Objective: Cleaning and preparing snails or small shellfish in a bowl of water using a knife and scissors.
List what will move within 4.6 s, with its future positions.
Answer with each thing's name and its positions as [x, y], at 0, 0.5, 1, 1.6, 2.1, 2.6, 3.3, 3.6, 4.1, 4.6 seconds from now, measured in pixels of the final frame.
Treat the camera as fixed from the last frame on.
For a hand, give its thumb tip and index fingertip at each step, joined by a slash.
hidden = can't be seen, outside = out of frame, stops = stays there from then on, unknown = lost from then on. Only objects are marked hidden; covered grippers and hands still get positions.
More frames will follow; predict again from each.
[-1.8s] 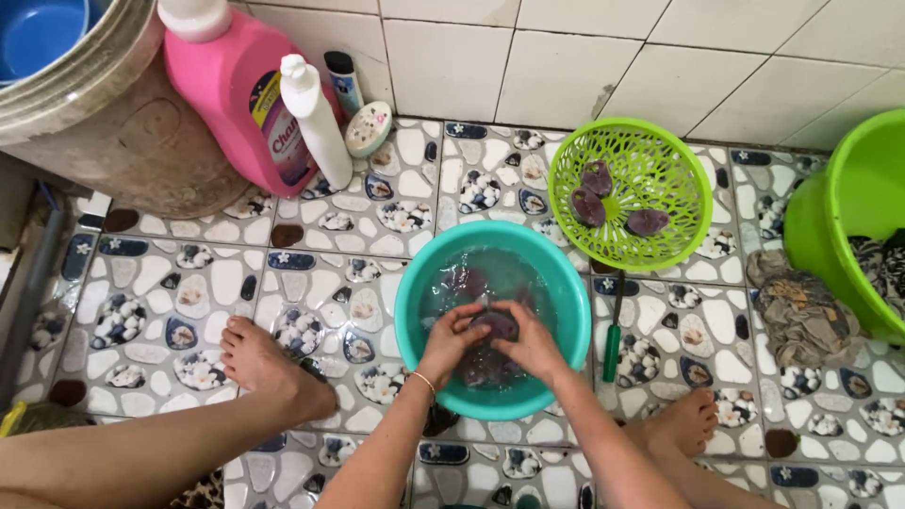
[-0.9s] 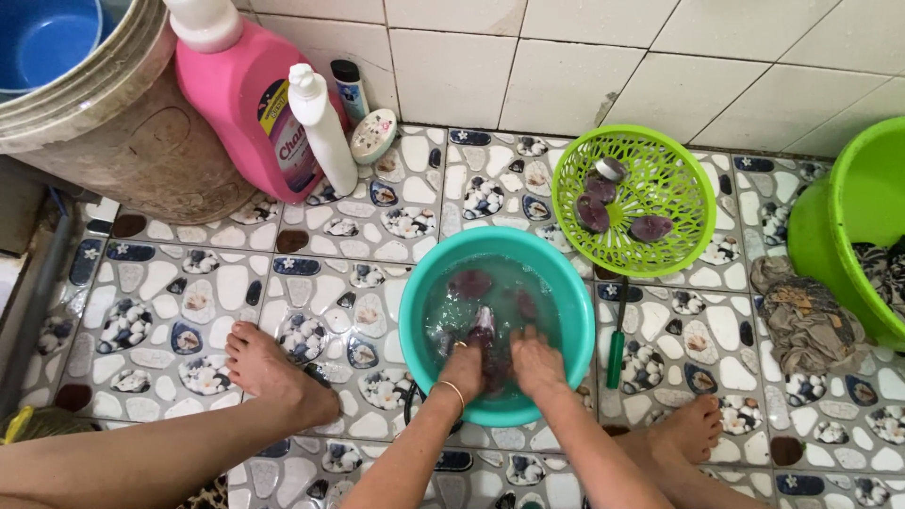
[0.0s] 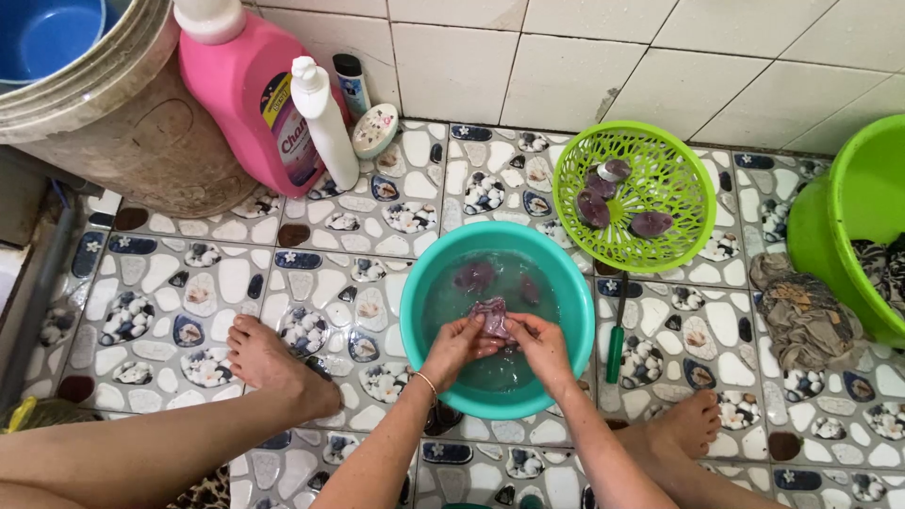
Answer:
purple and white fish piece: [492, 320] [506, 334] [523, 314] [614, 245] stops
small purple fish piece: hidden hidden hidden [503, 341] [496, 325] [496, 326] [506, 337] [509, 341] [603, 250] [590, 207]
left hand: [479, 317]/[494, 325] [479, 324]/[492, 308] [470, 319]/[478, 307] [489, 343]/[497, 330] [489, 338]/[493, 311] [489, 336]/[495, 311] [468, 364]/[467, 344] [468, 315]/[485, 320] [467, 313]/[478, 309] [456, 306]/[475, 305]
right hand: [510, 323]/[504, 317] [520, 333]/[517, 316] [529, 323]/[536, 304] [502, 348]/[508, 336] [509, 330]/[507, 317] [515, 316]/[509, 308] [505, 371]/[506, 348] [501, 349]/[510, 334] [635, 268]/[592, 265] [608, 338]/[630, 327]

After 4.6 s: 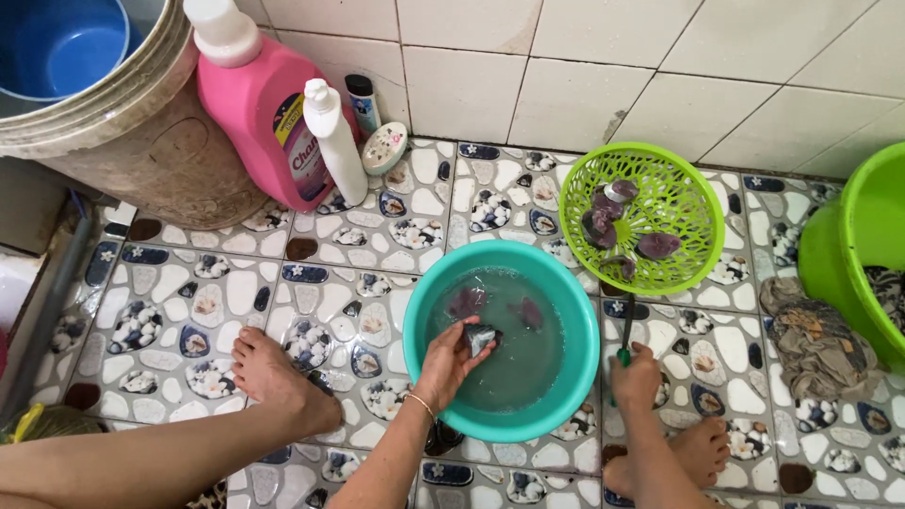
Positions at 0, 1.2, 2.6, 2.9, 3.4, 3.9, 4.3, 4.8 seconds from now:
green-handled knife: [624, 353] [512, 359] [518, 363] [516, 364] [517, 363] [522, 360] [528, 348] [538, 362]
silver-skinned fish piece: [481, 339] [480, 318] [484, 323] [483, 324] [484, 325] [486, 325] [470, 343] [478, 343]
left hand: [459, 323]/[478, 321] [477, 329]/[478, 301] [482, 335]/[488, 311] [481, 335]/[487, 311] [481, 333]/[487, 312] [481, 332]/[485, 311] [480, 353]/[470, 333] [474, 329]/[486, 319]
right hand: [614, 356]/[636, 345] [513, 367]/[496, 329] [516, 365]/[500, 332] [512, 366]/[499, 330] [512, 363]/[499, 332] [513, 360]/[502, 330] [523, 348]/[519, 324] [530, 366]/[523, 342]

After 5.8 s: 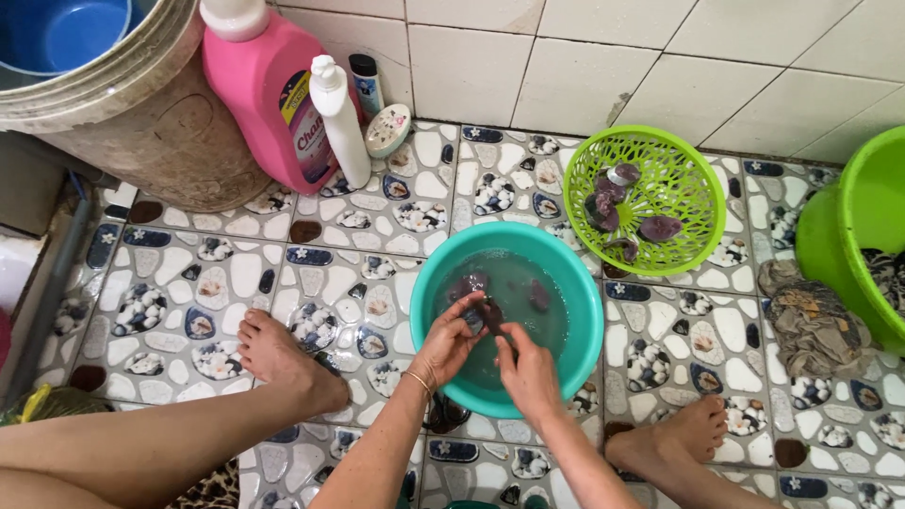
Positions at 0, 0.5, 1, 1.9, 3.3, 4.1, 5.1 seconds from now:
green-handled knife: [508, 344] [511, 341] [507, 346] [524, 331] stops
black scissors: [444, 414] [444, 414] [444, 414] [444, 414] [430, 413] [530, 374] [545, 309]
silver-skinned fish piece: [481, 317] [479, 319] [481, 320] [479, 313] [482, 267] [501, 245] [506, 269]
left hand: [470, 334]/[482, 296] [471, 336]/[480, 294] [472, 337]/[480, 296] [496, 330]/[486, 282] [471, 268]/[473, 249] [492, 247]/[499, 225] [499, 266]/[506, 247]
right hand: [497, 343]/[497, 332] [504, 341]/[503, 330] [503, 344]/[502, 332] [500, 310]/[500, 312] [447, 423]/[448, 401] [508, 374]/[519, 392] [521, 343]/[564, 342]

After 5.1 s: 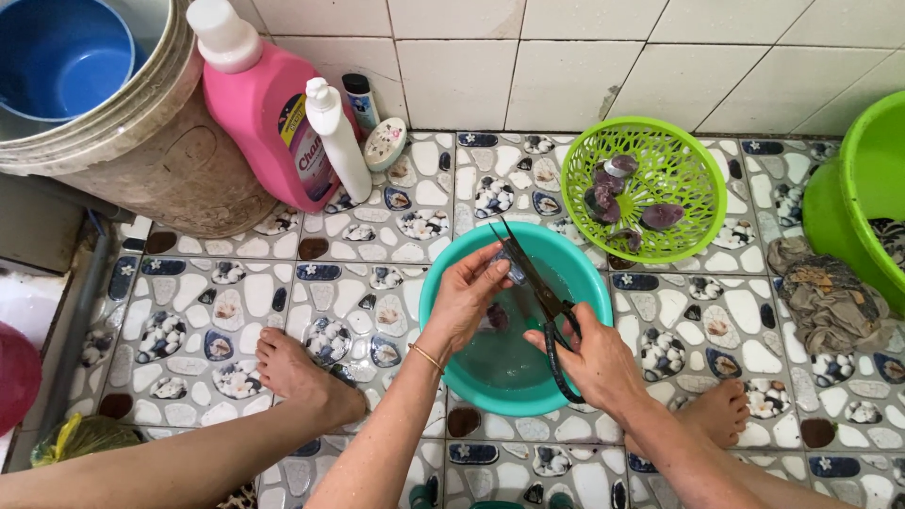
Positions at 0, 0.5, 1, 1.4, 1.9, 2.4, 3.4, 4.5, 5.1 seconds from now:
black scissors: [549, 304] [547, 301] [561, 292] [543, 303] [543, 305] [558, 293] [567, 300] [585, 314] [567, 310]
silver-skinned fish piece: [511, 267] [510, 269] [504, 262] [499, 262] [497, 264] [502, 263] [490, 282] hidden [527, 330]
left hand: [503, 266]/[509, 246] [501, 269]/[506, 249] [499, 266]/[503, 244] [491, 260]/[495, 239] [486, 264]/[489, 245] [472, 257]/[488, 249] [484, 276]/[489, 274] [489, 331]/[478, 329] [544, 292]/[532, 305]
right hand: [530, 340]/[574, 336] [534, 339]/[576, 333] [542, 328]/[579, 325] [531, 342]/[574, 334] [533, 349]/[571, 342] [544, 330]/[582, 327] [553, 332]/[596, 315] [577, 354]/[625, 335] [565, 355]/[602, 319]

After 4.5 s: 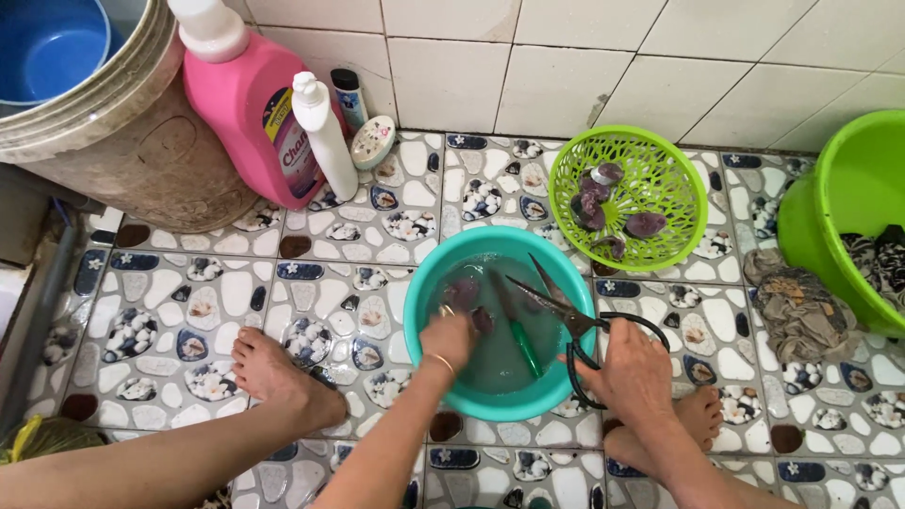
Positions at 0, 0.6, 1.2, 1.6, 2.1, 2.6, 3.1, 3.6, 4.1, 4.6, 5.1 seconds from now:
black scissors: [574, 320] [553, 315] [660, 337] [606, 342] [595, 324] [590, 339] stops
silver-skinned fish piece: hidden [515, 333] hidden hidden hidden hidden [535, 305] [588, 229] stops
dark blue-grey fish head: hidden hidden hidden hidden hidden hidden hidden hidden hidden [511, 329] [515, 301]
left hand: [475, 333]/[464, 331] [531, 295]/[519, 308] [472, 362]/[476, 341] [481, 347]/[475, 338] [472, 335]/[461, 316] [483, 338]/[482, 338] [496, 296]/[504, 295] [476, 350]/[483, 331] [482, 360]/[477, 329] [487, 330]/[483, 317] [507, 288]/[512, 284]
right hand: [563, 358]/[611, 339] [551, 358]/[588, 323] [632, 338]/[643, 368] [590, 359]/[598, 381] [587, 351]/[590, 353] [606, 334]/[606, 336] [520, 316]/[520, 288] [600, 239]/[593, 240] [504, 365]/[509, 322] [493, 343]/[503, 318] [533, 284]/[529, 287]

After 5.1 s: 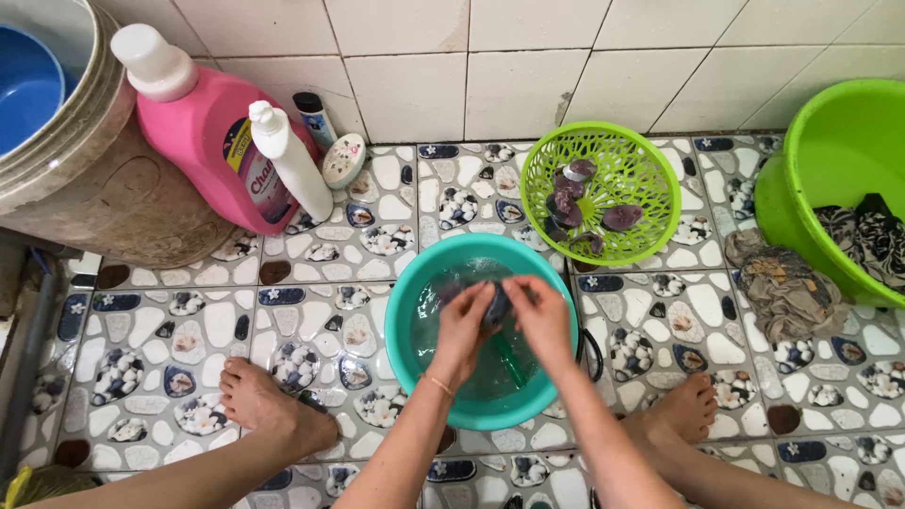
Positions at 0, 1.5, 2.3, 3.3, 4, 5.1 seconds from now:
dark blue-grey fish head: [495, 303] [504, 258] [483, 259] [512, 234] [511, 239] [503, 253]
left hand: [485, 291]/[491, 286] [499, 282]/[502, 235] [478, 283]/[481, 238] [500, 234]/[510, 208] [494, 235]/[507, 214] [482, 239]/[501, 236]
right hand: [511, 284]/[508, 288] [503, 275]/[517, 242] [485, 279]/[494, 244] [521, 237]/[523, 211] [526, 240]/[521, 218] [520, 255]/[520, 232]

